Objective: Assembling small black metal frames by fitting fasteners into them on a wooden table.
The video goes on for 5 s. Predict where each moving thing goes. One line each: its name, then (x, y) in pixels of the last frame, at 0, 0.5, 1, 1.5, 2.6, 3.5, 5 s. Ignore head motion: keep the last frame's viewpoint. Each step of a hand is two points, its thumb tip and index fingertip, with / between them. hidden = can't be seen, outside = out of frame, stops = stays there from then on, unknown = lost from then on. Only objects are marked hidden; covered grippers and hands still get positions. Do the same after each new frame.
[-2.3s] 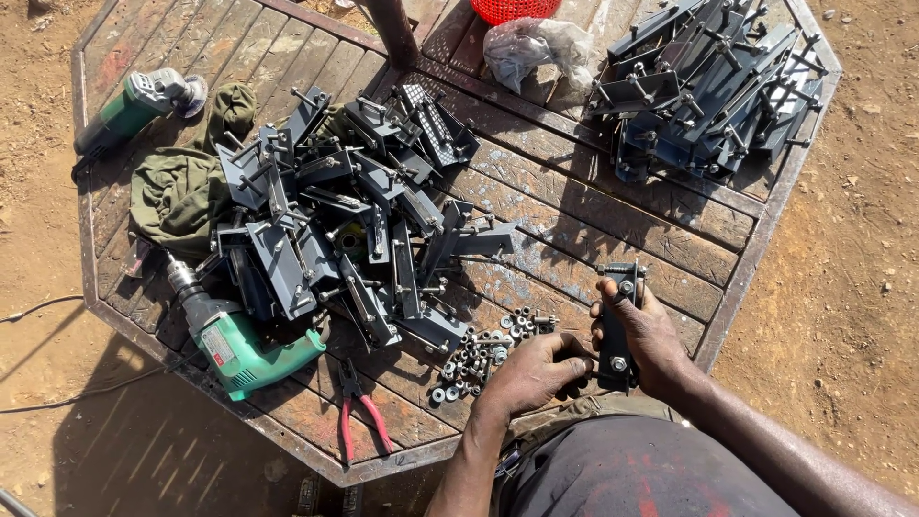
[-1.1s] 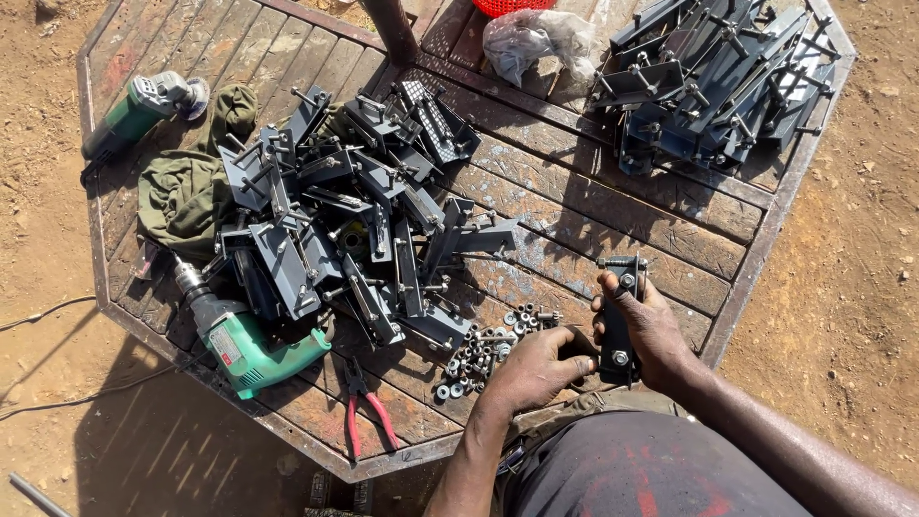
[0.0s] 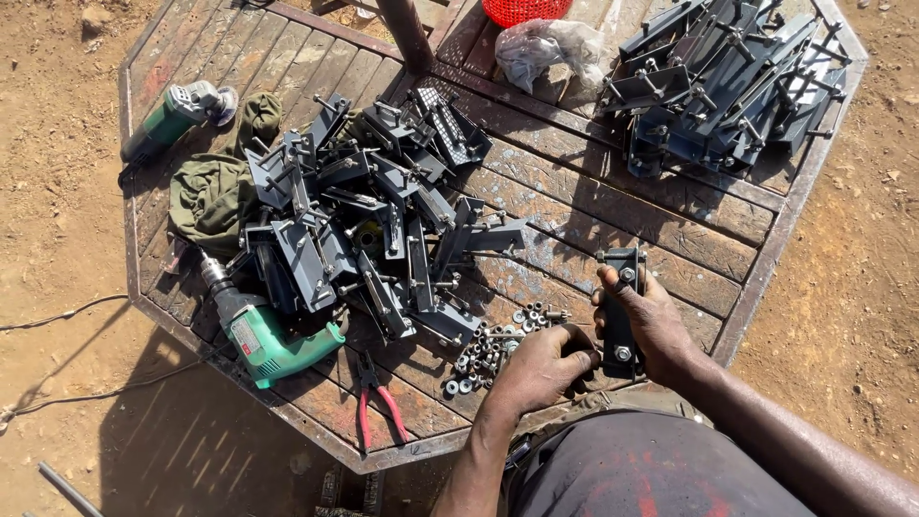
black metal angle bracket with bolts: (622, 313) (621, 282) (617, 292) (620, 281) (599, 269) (628, 286) hidden
left hand: (589, 356)/(593, 355) (581, 338)/(580, 329) (583, 348)/(588, 343) (599, 355)/(604, 336) (566, 326)/(569, 317) (576, 326)/(570, 318) (491, 325)/(496, 322)
right hand: (605, 265)/(606, 278) (602, 232)/(600, 244) (600, 246)/(591, 250) (604, 237)/(587, 239) (580, 233)/(582, 232) (589, 264)/(615, 241) (702, 103)/(731, 93)

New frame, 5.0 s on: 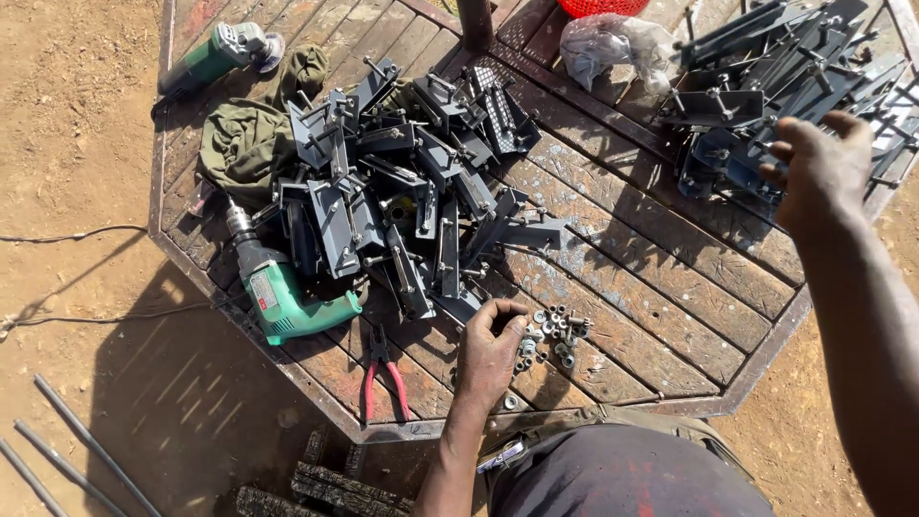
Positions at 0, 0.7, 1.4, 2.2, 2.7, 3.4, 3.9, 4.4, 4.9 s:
black metal angle bracket with bolts: (490, 228) (490, 219) (493, 266) (646, 320) (686, 340) (701, 338) (698, 321) (713, 305) (706, 304)
left hand: (525, 317)/(530, 315) (479, 239)/(475, 221) (493, 280)/(483, 274) (648, 394)/(666, 366) (615, 306)/(621, 311) (647, 321)/(697, 296) (656, 334)/(657, 343) (691, 299)/(694, 306) (703, 318)/(694, 328)
right hand: (787, 124)/(820, 118) (598, 319)/(600, 306) (574, 325)/(571, 308) (666, 301)/(653, 307) (709, 280)/(672, 319) (727, 281)/(701, 325) (717, 262)/(693, 301) (739, 246)/(714, 288) (729, 247)/(706, 287)

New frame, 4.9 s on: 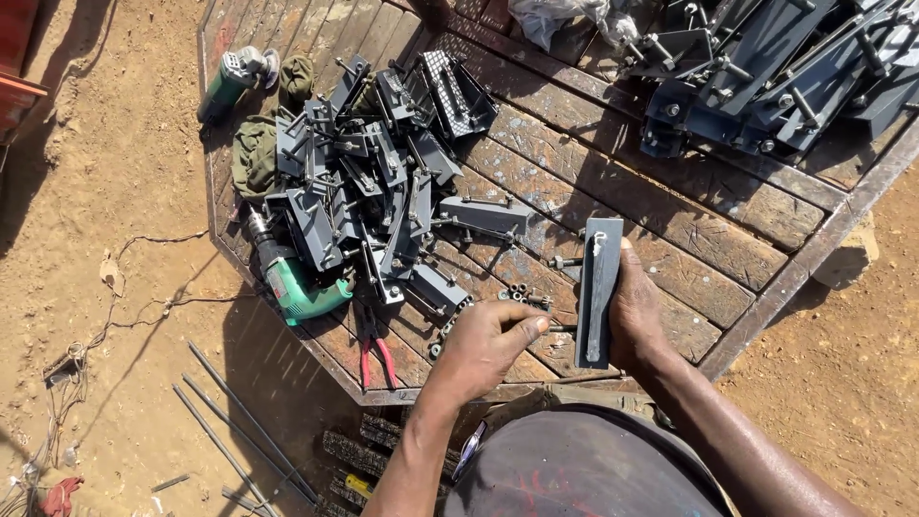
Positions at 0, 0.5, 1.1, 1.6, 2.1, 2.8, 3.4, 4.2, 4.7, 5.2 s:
black metal angle bracket with bolts: (599, 293) (588, 298) (547, 312) (513, 315) (503, 322) (488, 327) (490, 322) (512, 294) (517, 285) (519, 286)
left hand: (541, 317)/(547, 324) (523, 305)/(526, 313) (431, 365)/(449, 369) (454, 361)/(473, 360) (404, 303)/(418, 300) (394, 306)/(407, 292) (372, 322)/(405, 302) (409, 340)/(427, 332) (413, 360)/(437, 353) (412, 359)/(432, 358)
right hand: (622, 234)/(604, 275) (614, 248)/(601, 287) (548, 272)/(537, 311) (511, 273)/(487, 298) (481, 284)/(458, 312) (463, 290)/(444, 321) (468, 288)/(448, 311) (492, 257)/(468, 279) (501, 246)/(478, 268) (508, 252)/(482, 274)

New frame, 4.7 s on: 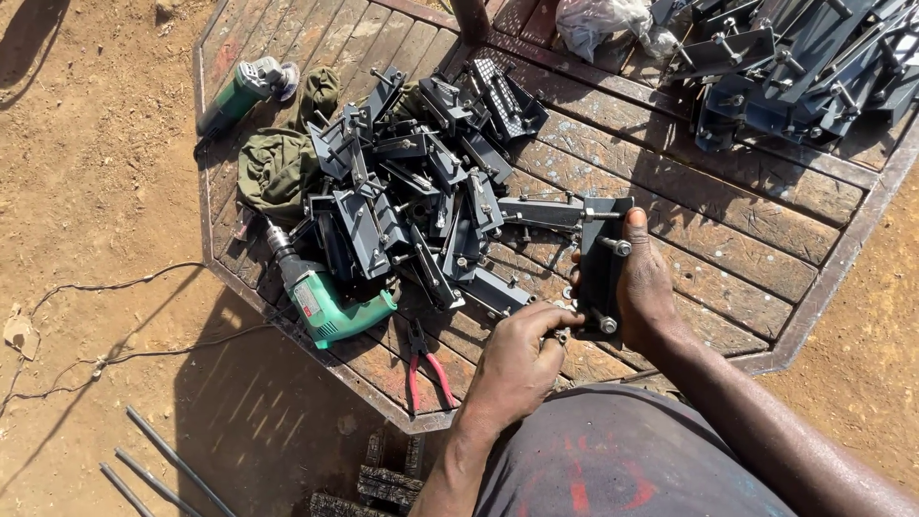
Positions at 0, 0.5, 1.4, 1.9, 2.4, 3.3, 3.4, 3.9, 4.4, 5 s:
black metal angle bracket with bolts: (603, 269) (603, 271) outside stops
black metal angle bracket with bolts: (543, 214) (543, 214) (543, 214) (534, 215) (573, 260) (554, 304) (562, 305) (552, 309) (550, 306) (569, 285)
left hand: (547, 338)/(579, 325) (549, 336)/(575, 331) (492, 333)/(512, 326) (459, 317)/(476, 311) (451, 278)/(462, 271) (500, 304)/(521, 287) (489, 301)/(506, 275) (510, 299)/(524, 287) (527, 301)/(532, 289) (543, 322)/(540, 325)
right hand: (635, 208)/(594, 240) (636, 215)/(594, 248) outside (538, 229)/(539, 184) (568, 258)/(573, 253) (536, 282)/(547, 292) (536, 282)/(546, 292) (542, 292)/(547, 281) (537, 278)/(540, 286) (553, 259)/(554, 267)

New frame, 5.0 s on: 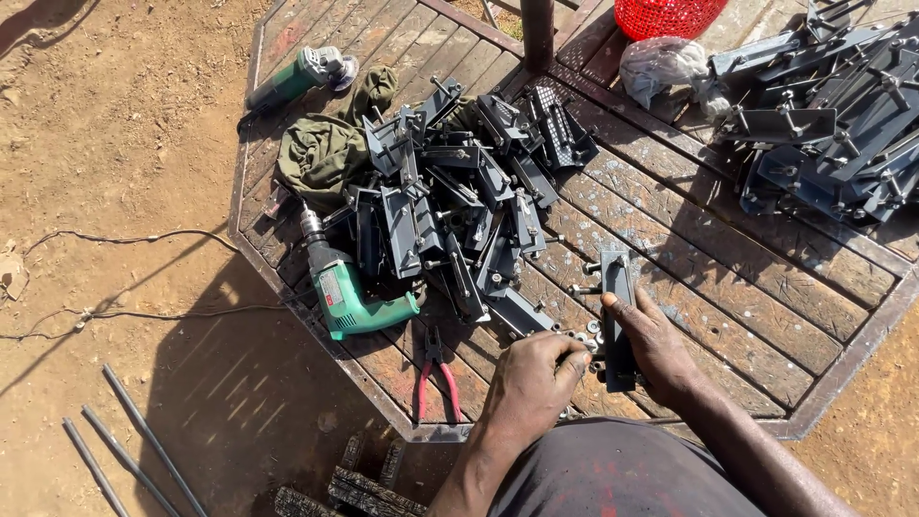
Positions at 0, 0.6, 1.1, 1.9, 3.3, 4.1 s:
black metal angle bracket with bolts: (617, 320) (633, 312) (640, 313) (635, 316) (642, 320) (616, 359)
left hand: (586, 353)/(581, 355) (585, 351)/(573, 341) (581, 352)/(584, 349) (577, 357)/(588, 348) (568, 359)/(597, 351) (569, 296)/(571, 304)
right hand: (604, 292)/(600, 300) (616, 284)/(612, 293) (619, 283)/(615, 298) (623, 285)/(613, 297) (625, 293)/(606, 301) (613, 300)/(568, 338)

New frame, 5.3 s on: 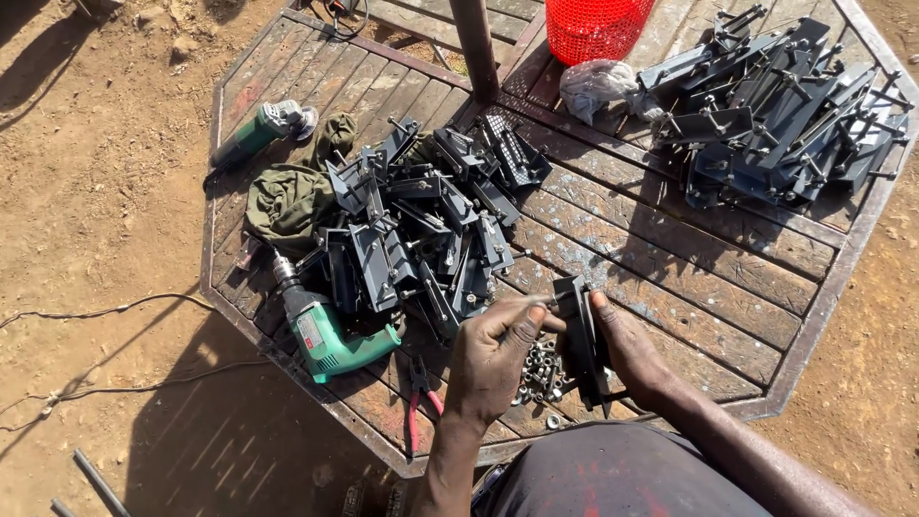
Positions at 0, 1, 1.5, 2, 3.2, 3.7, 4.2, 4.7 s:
black metal angle bracket with bolts: (582, 343) (616, 286) (625, 287) (632, 281) (627, 285) (634, 306) hidden hidden
left hand: (542, 304)/(561, 309) (575, 357)/(590, 325) (572, 366)/(591, 366) (567, 361)/(596, 334) (566, 367)/(591, 340) (508, 380)/(526, 377) (485, 412)/(494, 405) (510, 419)/(516, 421)
right hand: (585, 280)/(561, 339) (661, 238)/(599, 267) (671, 238)/(607, 270) (679, 234)/(626, 255) (667, 242)/(613, 272) (631, 286)/(629, 295) unknown

